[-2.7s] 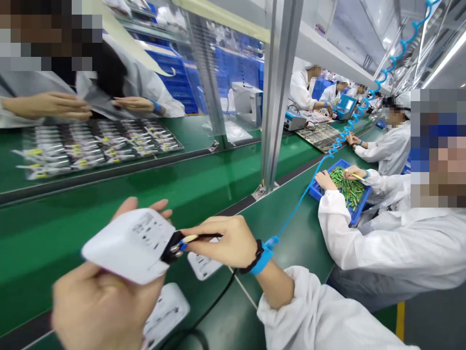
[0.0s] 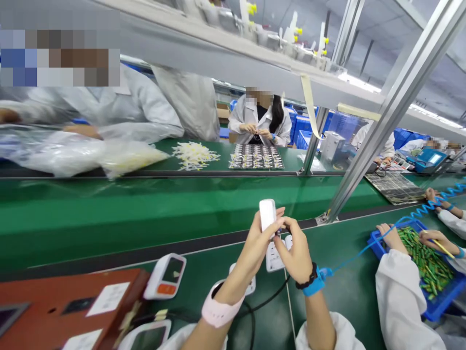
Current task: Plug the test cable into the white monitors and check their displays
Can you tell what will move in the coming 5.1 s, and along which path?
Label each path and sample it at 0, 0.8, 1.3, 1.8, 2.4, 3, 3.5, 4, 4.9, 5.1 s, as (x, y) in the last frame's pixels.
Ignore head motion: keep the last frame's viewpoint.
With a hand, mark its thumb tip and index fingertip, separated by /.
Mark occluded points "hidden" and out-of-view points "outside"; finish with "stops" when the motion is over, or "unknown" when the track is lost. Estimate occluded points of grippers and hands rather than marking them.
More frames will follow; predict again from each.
black test cable with plug: (279, 231) (312, 223) (327, 224) (311, 220) (290, 227) (278, 234) (272, 235) (271, 237) (278, 232) hidden
white monitor with orange buttons: (268, 216) (278, 219) (181, 220) stops
white monitor with orange buttons: (288, 242) (288, 242) (288, 242) (292, 233) (256, 220) (258, 221) (262, 224) (261, 224) (267, 224) (288, 222)
left hand: (283, 218)/(276, 208) (266, 208)/(266, 212) (284, 220)/(282, 213) (302, 242)/(295, 222) (253, 209)/(260, 199) (242, 204)/(256, 194) (237, 209)/(263, 193) (237, 211)/(264, 196) (261, 212)/(263, 193) (285, 227)/(285, 204)
right hand: (278, 237)/(275, 222) (309, 226)/(310, 214) (355, 224)/(351, 219) (305, 222)/(305, 213) (288, 233)/(288, 218) (283, 238)/(279, 228) (284, 237)/(278, 230) (281, 237)/(273, 232) (282, 235)/(276, 225) (286, 238)/(284, 228)

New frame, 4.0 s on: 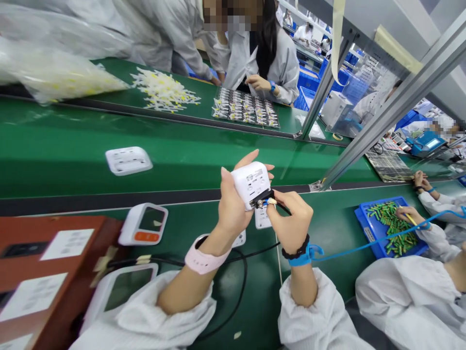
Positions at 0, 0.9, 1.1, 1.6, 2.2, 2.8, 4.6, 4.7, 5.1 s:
black test cable with plug: (262, 199) (271, 195) hidden hidden hidden hidden (308, 190) stops
white monitor with orange buttons: (251, 184) (282, 184) (327, 183) (321, 172) (353, 179) hidden hidden (150, 154) (150, 154)
left hand: (221, 163)/(257, 152) (252, 170)/(256, 148) (281, 191)/(282, 166) (283, 185)/(277, 176) (291, 196)/(283, 186) (292, 194)/(284, 187) unknown
right hand: (275, 201)/(265, 194) (274, 198)/(269, 187) (280, 202)/(278, 191) (276, 193)/(277, 185) (295, 188)/(288, 188) (295, 187)/(286, 183) (306, 192)/(307, 180) (306, 192)/(308, 180) (307, 195)/(311, 183)

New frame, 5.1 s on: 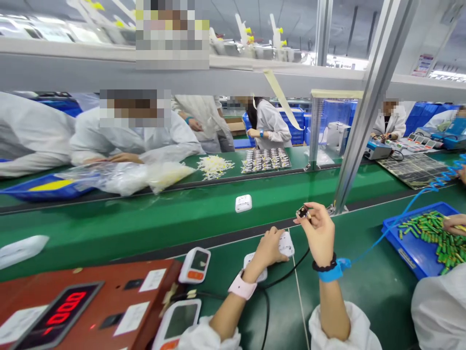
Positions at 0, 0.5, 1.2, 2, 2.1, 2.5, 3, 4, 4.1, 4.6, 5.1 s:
black test cable with plug: (302, 212) (291, 215) (269, 226) (259, 230) (259, 231) (258, 231) hidden hidden hidden hidden hidden
white monitor with orange buttons: (285, 244) (272, 235) (247, 218) (252, 219) (248, 219) (247, 220) (277, 214) (285, 211) stops
right hand: (298, 217)/(303, 206) (294, 220)/(289, 203) (273, 231)/(273, 222) (271, 230)/(265, 228) (269, 231)/(262, 227) (265, 228)/(258, 226) (274, 233)/(275, 227) (288, 216)/(284, 219) stops

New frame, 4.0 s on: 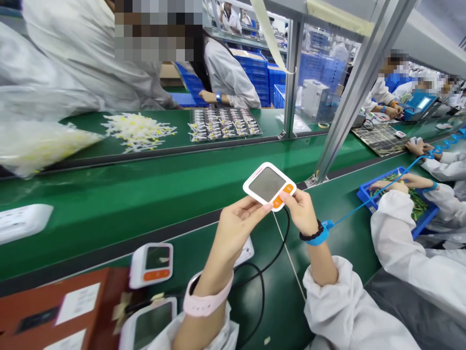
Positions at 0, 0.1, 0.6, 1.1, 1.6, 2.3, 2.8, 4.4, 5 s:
black test cable with plug: hidden hidden hidden hidden hidden (290, 188) (291, 191) (281, 192) (259, 203)
white monitor with orange buttons: (269, 187) (270, 187) (271, 187) (271, 186) (238, 199) (226, 194) (223, 176) (164, 190) (164, 190)
white monitor with orange buttons: (245, 251) (245, 251) (245, 251) (245, 251) (245, 251) (245, 251) (245, 251) (238, 192) (226, 197)
left hand: (274, 204)/(271, 192) (275, 204)/(272, 192) (277, 206)/(272, 193) (278, 209)/(272, 193) (256, 194)/(245, 181) (252, 189)/(240, 180) (243, 181)/(222, 177) (233, 190)/(231, 176) (217, 187)/(234, 175)
right hand: (278, 193)/(272, 196) (279, 193)/(272, 196) (278, 193)/(274, 199) (278, 193)/(273, 197) (256, 210)/(249, 192) (294, 192)/(290, 176) (298, 196)/(290, 179) (282, 198)/(277, 176) (268, 205)/(256, 193)

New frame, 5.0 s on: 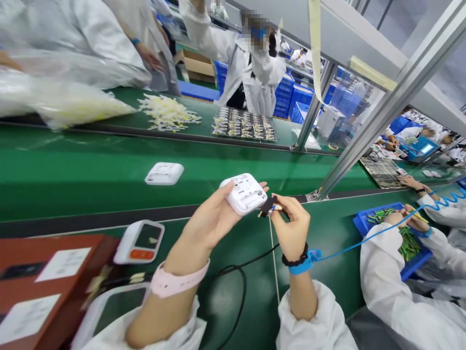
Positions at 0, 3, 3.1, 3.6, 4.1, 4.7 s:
white monitor with orange buttons: (244, 193) (286, 187) (282, 188) (278, 190) stops
right hand: (275, 210)/(268, 196) (284, 203)/(280, 202) (286, 203)/(281, 200) (282, 201)/(275, 195) stops

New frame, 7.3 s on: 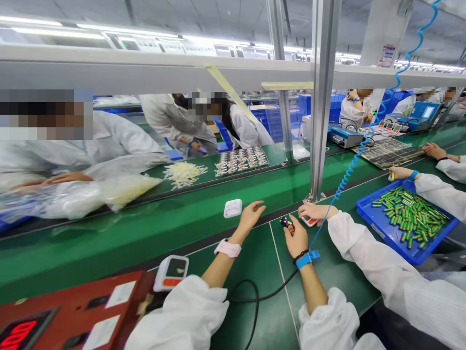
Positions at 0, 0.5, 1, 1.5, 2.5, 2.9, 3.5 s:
black test cable with plug: (286, 223) (295, 216) (295, 216) (278, 222) (224, 232) (219, 235) (215, 237)
white monitor with orange buttons: (309, 219) (286, 211) (255, 202) (221, 220) (213, 224) (209, 226) (191, 230)
right hand: (319, 219)/(299, 218) (398, 169)/(389, 173) (300, 213)/(301, 209) (275, 225)/(277, 213) (236, 232)/(228, 228) (232, 233)/(221, 230) (223, 233)/(213, 229)

